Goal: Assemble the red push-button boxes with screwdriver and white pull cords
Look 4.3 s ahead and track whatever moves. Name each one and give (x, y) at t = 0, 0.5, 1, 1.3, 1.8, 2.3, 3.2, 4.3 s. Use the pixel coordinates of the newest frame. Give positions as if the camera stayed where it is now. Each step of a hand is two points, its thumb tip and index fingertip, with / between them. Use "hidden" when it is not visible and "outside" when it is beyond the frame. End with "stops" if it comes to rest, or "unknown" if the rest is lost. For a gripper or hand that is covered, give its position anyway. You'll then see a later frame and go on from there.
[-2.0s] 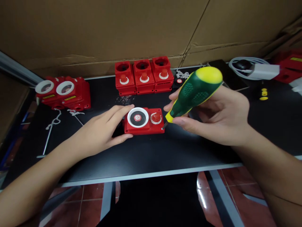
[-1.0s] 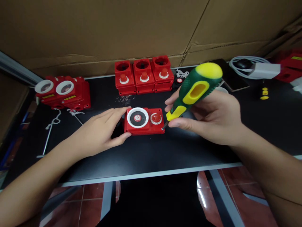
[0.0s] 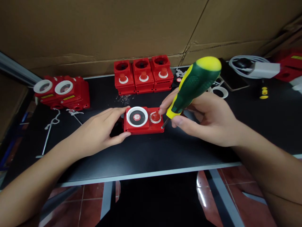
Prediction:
green and yellow screwdriver: (188, 93) (189, 100) (199, 96) (189, 93) (196, 93) (197, 93) (204, 96) (209, 101)
right hand: (166, 125)/(160, 117) (165, 128)/(165, 114) (164, 129)/(167, 120) (164, 127)/(167, 107) (163, 129)/(162, 113) (167, 121)/(157, 106) (172, 118)/(169, 114) (172, 125)/(163, 118)

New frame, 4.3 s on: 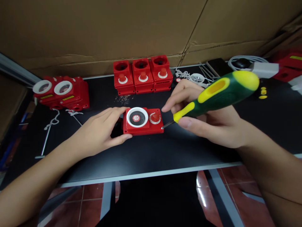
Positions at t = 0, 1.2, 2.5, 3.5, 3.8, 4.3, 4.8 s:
green and yellow screwdriver: (208, 101) (195, 93) (192, 91) (172, 126) (177, 125) (209, 65) (203, 68)
red box base: (144, 133) (144, 133) (143, 133) (142, 134) (142, 134) (143, 133) (145, 123)
left hand: (133, 135)/(128, 111) (133, 135)/(128, 111) (128, 133)/(129, 115) (127, 132)/(129, 114) (127, 133)/(129, 115) (128, 133)/(128, 113) (128, 130)/(127, 112)
right hand: (170, 126)/(162, 119) (169, 123)/(162, 112) (174, 116)/(160, 96) (166, 129)/(160, 129) (166, 124)/(162, 123) (190, 74)/(202, 69) (188, 75)/(192, 67)

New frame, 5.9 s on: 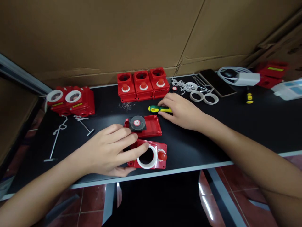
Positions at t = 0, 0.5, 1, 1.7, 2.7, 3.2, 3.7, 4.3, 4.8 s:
red box cover with button: (152, 156) (152, 158) (151, 153) (151, 153) (151, 151) (152, 151) (151, 151) stops
white plastic ring: (147, 156) (148, 157) (147, 152) (146, 150) (145, 148) stops
dark grey round disc: (137, 123) (137, 123) (137, 123) (139, 122) (175, 78) hidden hidden hidden hidden
black switch block with pink label: (137, 123) (137, 123) (137, 123) (137, 123) (137, 123) (137, 123) (140, 114) (176, 87) (175, 87)
left hand: (137, 161)/(144, 146) (139, 163)/(139, 145) (138, 160)/(138, 139) (137, 159)/(136, 141) (135, 159)/(136, 138) (136, 159)/(136, 139) (135, 157)/(135, 138) (134, 155)/(136, 136) (136, 155)/(137, 135)
right hand: (159, 112)/(157, 109) (151, 145)/(145, 128) (152, 125)/(153, 123) (140, 130)/(137, 126) (166, 83)/(168, 82) (162, 74)/(161, 78) (139, 121)/(140, 114) (170, 92)/(173, 88) (171, 90)/(171, 84)

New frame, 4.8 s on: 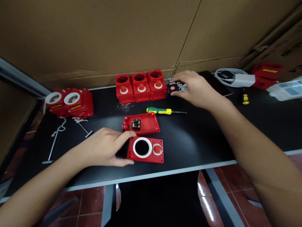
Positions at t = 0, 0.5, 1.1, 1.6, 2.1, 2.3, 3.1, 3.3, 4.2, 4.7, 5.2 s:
red box cover with button: (149, 150) (148, 143) (148, 144) (147, 144) (147, 142) (148, 142) (147, 139) stops
red box base: (143, 124) (141, 121) (133, 114) stops
white plastic ring: (143, 148) (142, 141) (145, 141) (141, 141) (141, 140) (142, 139) (141, 137) stops
left hand: (134, 156)/(135, 137) (134, 152)/(132, 135) (142, 152)/(136, 137) (137, 150)/(138, 133) (138, 148)/(140, 133) (139, 148)/(141, 134) (140, 145)/(139, 132) (141, 145)/(139, 133) (140, 146)/(137, 131) (140, 144)/(137, 131) (138, 144)/(137, 131)
right hand: (169, 92)/(169, 86) (151, 124)/(155, 120) (140, 154)/(145, 134) (137, 152)/(144, 133) (136, 152)/(149, 137) (137, 153)/(146, 136) (137, 146)/(145, 132) (137, 149)/(144, 132) (139, 145)/(146, 132) (140, 142)/(142, 131) (138, 148)/(145, 131)

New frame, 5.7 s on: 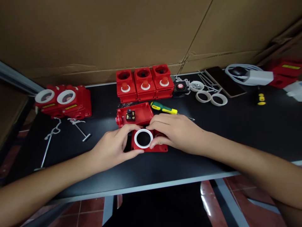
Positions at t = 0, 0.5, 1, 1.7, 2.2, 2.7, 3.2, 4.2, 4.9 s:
left hand: (142, 148)/(139, 133) (142, 151)/(141, 135) (142, 151)/(141, 134) (142, 152)/(140, 134) (140, 149)/(135, 139) (143, 150)/(135, 141) (141, 151)/(139, 133) (142, 151)/(139, 133) (142, 150)/(134, 142)
right hand: (146, 148)/(148, 134) (143, 159)/(150, 136) (147, 149)/(149, 137) (147, 149)/(150, 137) (153, 138)/(149, 136) (146, 152)/(148, 137) (153, 142)/(149, 138) (152, 142)/(150, 138) (148, 149)/(149, 137)

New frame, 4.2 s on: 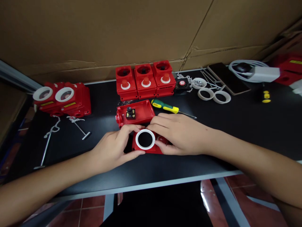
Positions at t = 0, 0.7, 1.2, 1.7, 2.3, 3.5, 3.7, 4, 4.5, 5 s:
white plastic ring: (145, 139) (145, 139) (145, 139) (145, 139) (146, 140) (146, 139) (146, 139) (145, 138) (188, 76) (212, 90)
left hand: (142, 149)/(139, 132) (143, 149)/(134, 141) (143, 149)/(137, 136) (143, 149)/(134, 140) (143, 149)/(136, 138) (143, 149)/(135, 139) (143, 148)/(134, 141) (144, 149)/(132, 142) (142, 147)/(131, 142) (142, 147)/(129, 142)
right hand: (153, 141)/(150, 137) (148, 148)/(149, 136) (153, 136)/(150, 135) (148, 148)/(149, 136) (154, 135)/(151, 135) (154, 134)/(151, 135) (149, 149)/(150, 136) (147, 148)/(146, 134) (183, 90)/(185, 79) (206, 92)/(215, 92)

